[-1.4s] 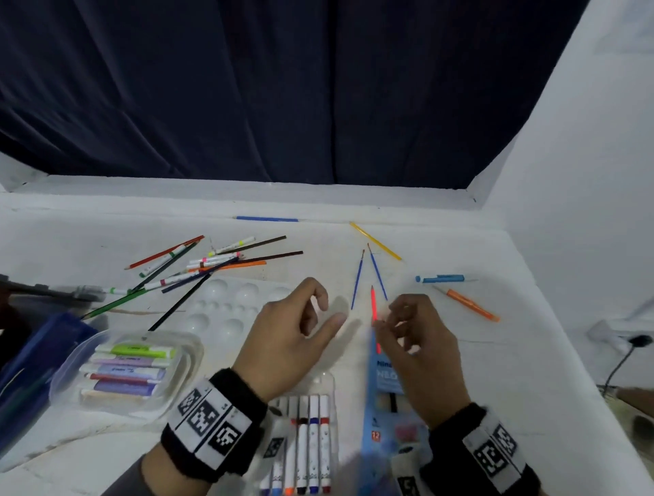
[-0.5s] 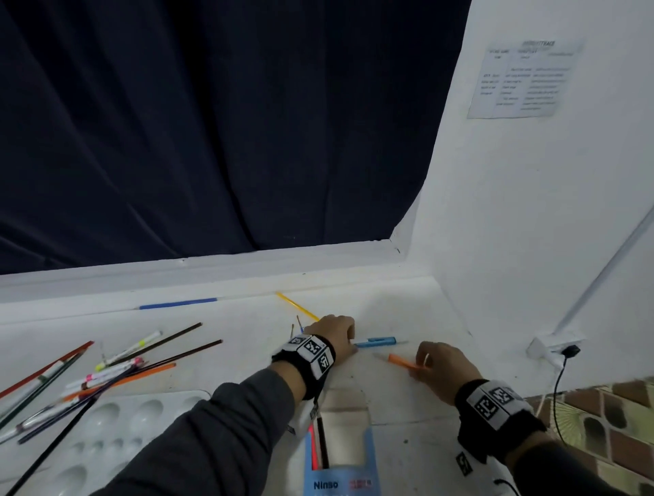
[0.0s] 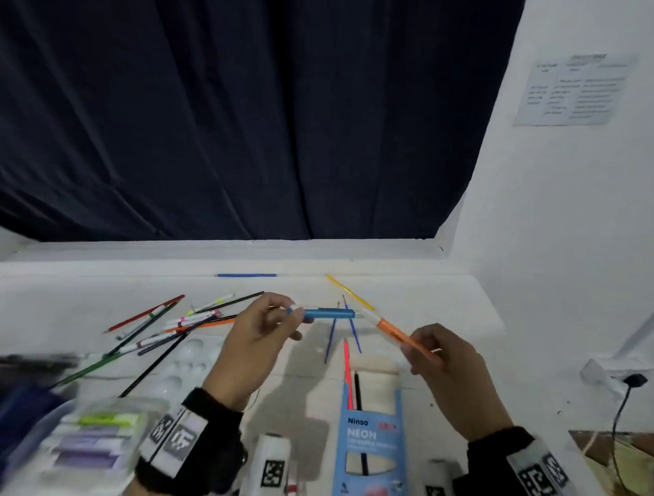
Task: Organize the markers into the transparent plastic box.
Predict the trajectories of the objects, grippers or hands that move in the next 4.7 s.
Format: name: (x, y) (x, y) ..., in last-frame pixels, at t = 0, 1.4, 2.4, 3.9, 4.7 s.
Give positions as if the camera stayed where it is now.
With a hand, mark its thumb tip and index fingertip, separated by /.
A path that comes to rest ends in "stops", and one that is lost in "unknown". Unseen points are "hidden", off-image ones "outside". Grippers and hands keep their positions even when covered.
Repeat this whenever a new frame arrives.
blue highlighter: (325, 313) outside (15, 477) (77, 460) (197, 431)
orange highlighter: (401, 335) (54, 458) (51, 407) (21, 460) (21, 460)
left hand: (299, 311)/(294, 315) outside outside (27, 465)/(24, 456) (8, 454)/(40, 416)
right hand: (405, 347)/(411, 353) (91, 456)/(90, 455) (79, 385)/(87, 366) (108, 431)/(125, 407) (141, 428)/(146, 413)

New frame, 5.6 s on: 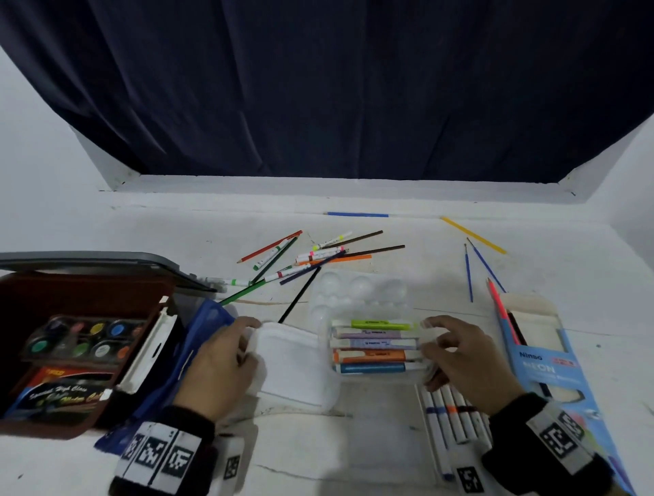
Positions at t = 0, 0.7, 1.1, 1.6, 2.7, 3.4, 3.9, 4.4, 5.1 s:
clear plastic tub of highlighters: (376, 348) (387, 336) (396, 328) (387, 339) (278, 370) (273, 382) (264, 386) (262, 384) (5, 355)
white plastic lid: (291, 367) (371, 303) (393, 318) (386, 332) (276, 364) (273, 375) (262, 377) (260, 372) (5, 346)
left hand: (249, 357)/(262, 329) (317, 314)/(317, 279) (351, 318)/(347, 285) (346, 312)/(350, 308) (228, 366)/(235, 354) (231, 409)/(234, 372) (232, 409)/(235, 374) (219, 406)/(220, 384) outside
right hand: (424, 343)/(421, 328) (420, 316)/(419, 302) (430, 295)/(424, 303) (415, 314)/(429, 307) (312, 331)/(331, 334) (317, 375)/(322, 346) (270, 422)/(273, 333) (283, 418)/(275, 329) (31, 417)/(39, 279)

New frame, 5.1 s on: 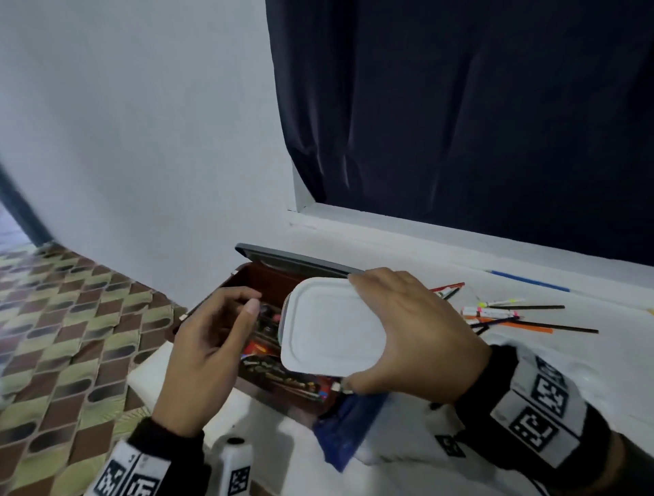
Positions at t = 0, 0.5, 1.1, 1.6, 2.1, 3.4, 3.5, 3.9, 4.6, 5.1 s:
clear plastic tub of highlighters: (331, 333) (275, 325) (267, 340) (264, 337) (248, 331) (242, 324) (242, 324) (242, 324) (242, 324) (250, 327)
white plastic lid: (333, 326) (273, 319) (264, 333) (259, 330) (246, 324) (240, 318) (240, 318) (240, 318) (240, 318) (248, 319)
blue mesh pencil pouch: (349, 423) (349, 423) (349, 423) (349, 423) (349, 423) (384, 442) (389, 443) (433, 419) (377, 294) (292, 307)
left hand: (254, 307)/(263, 303) (217, 292)/(228, 286) (213, 290)/(224, 284) (213, 293)/(224, 288) (216, 294)/(227, 291) (295, 349)/(295, 344) (295, 349)/(295, 343) (297, 349)/(297, 337) (265, 322)/(278, 314) (226, 338)/(265, 315)
right hand: (343, 389)/(342, 280) (242, 344)/(276, 286) (225, 315)/(260, 307) (260, 351)/(271, 335) (242, 323)/(256, 307) (420, 415)/(414, 400) (428, 421)/(428, 419) (470, 431)/(494, 459) (390, 333)/(385, 330) (319, 300)/(312, 297)

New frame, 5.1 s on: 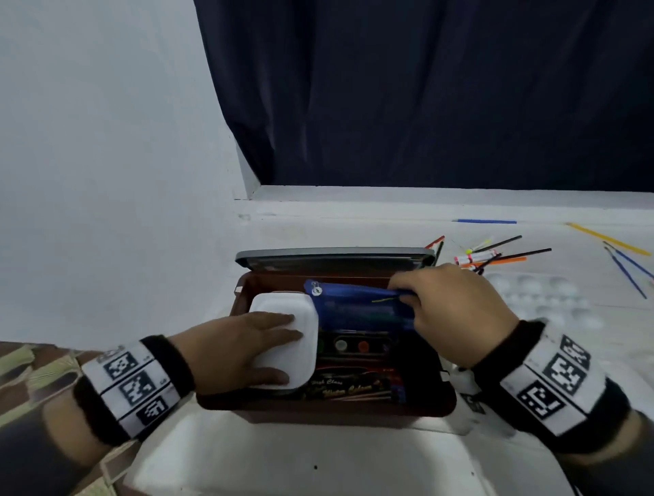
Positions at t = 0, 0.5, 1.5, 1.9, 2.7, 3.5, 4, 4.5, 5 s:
clear plastic tub of highlighters: (284, 348) (286, 345) (287, 337) (285, 337) (279, 340) (251, 335) stops
white plastic lid: (283, 340) (284, 338) (286, 330) (284, 331) (279, 333) (245, 323) stops
blue mesh pencil pouch: (362, 309) (367, 346) (329, 376) (340, 369) (342, 374) stops
left hand: (290, 373)/(308, 328) (284, 388)/(303, 344) (282, 381)/(291, 372) (283, 375)/(298, 354) (295, 353)/(299, 339) (587, 376)/(576, 368) (592, 336)/(588, 335) (497, 263)/(503, 266) (464, 266)/(461, 259)
right hand: (402, 292)/(387, 291) (413, 318)/(380, 314) (336, 384)/(353, 397) (334, 399)/(322, 397) (391, 347)/(384, 342) outside outside (589, 267)/(588, 270) (498, 243)/(490, 246)

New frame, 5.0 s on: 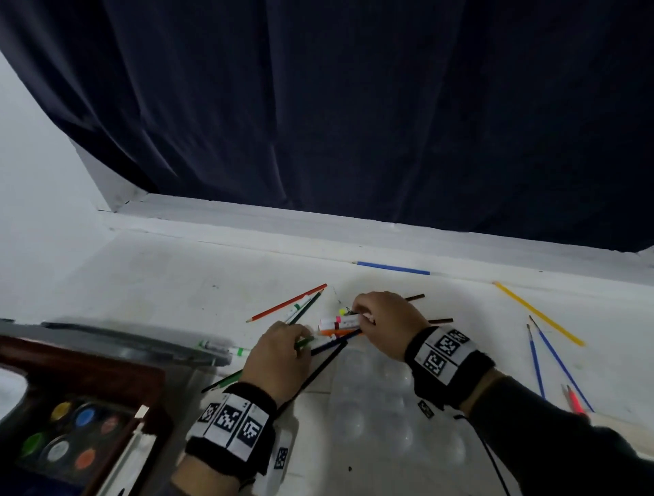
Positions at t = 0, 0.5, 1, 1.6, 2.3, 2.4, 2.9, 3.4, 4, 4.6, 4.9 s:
white marker with dark red band: (319, 342) (318, 344) (318, 342) (403, 479) outside outside outside outside outside stops
white marker with pink band: (345, 320) (347, 319) (364, 319) (517, 493) outside outside outside outside outside outside outside
left hand: (306, 341)/(311, 329) (305, 344)/(315, 334) (300, 345)/(308, 330) outside/(377, 481) outside outside outside outside outside outside outside
right hand: (360, 313)/(355, 314) (362, 316)/(350, 312) (374, 322)/(365, 317) (511, 495)/(505, 489) outside outside outside outside outside outside outside

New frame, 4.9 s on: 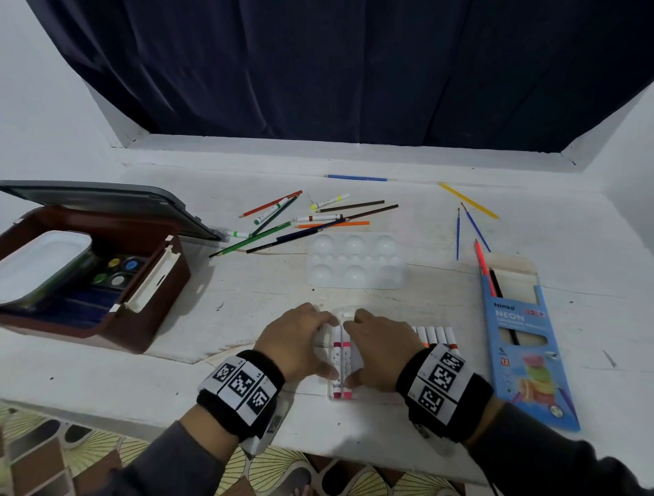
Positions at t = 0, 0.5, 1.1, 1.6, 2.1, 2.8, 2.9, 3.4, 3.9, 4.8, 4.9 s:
white marker with dark green band: (269, 212) (269, 212) (269, 212) (279, 202) (278, 195) (312, 290) (320, 310) (352, 356) (357, 361) stops
white marker with brown band: (317, 218) (317, 218) (317, 218) (315, 217) (332, 196) (361, 301) (364, 319) (370, 364) stops
left hand: (339, 373)/(338, 319) (318, 343)/(310, 311) (271, 231)/(269, 225) (268, 215)/(273, 205) (274, 203)/(279, 187) (316, 299)/(312, 251) (321, 309)/(320, 271) (357, 348)/(351, 321) (362, 354)/(359, 306) (357, 376)/(355, 321) (357, 377)/(354, 323)
right hand: (343, 379)/(349, 333) (339, 375)/(349, 335) (342, 241)/(342, 241) (330, 211)/(320, 214) (344, 203)/(330, 193) (356, 309)/(355, 258) (360, 325)/(357, 277) (364, 361)/(363, 324) (365, 355)/(363, 319) (363, 376)/(363, 324) (362, 378)/(362, 328)

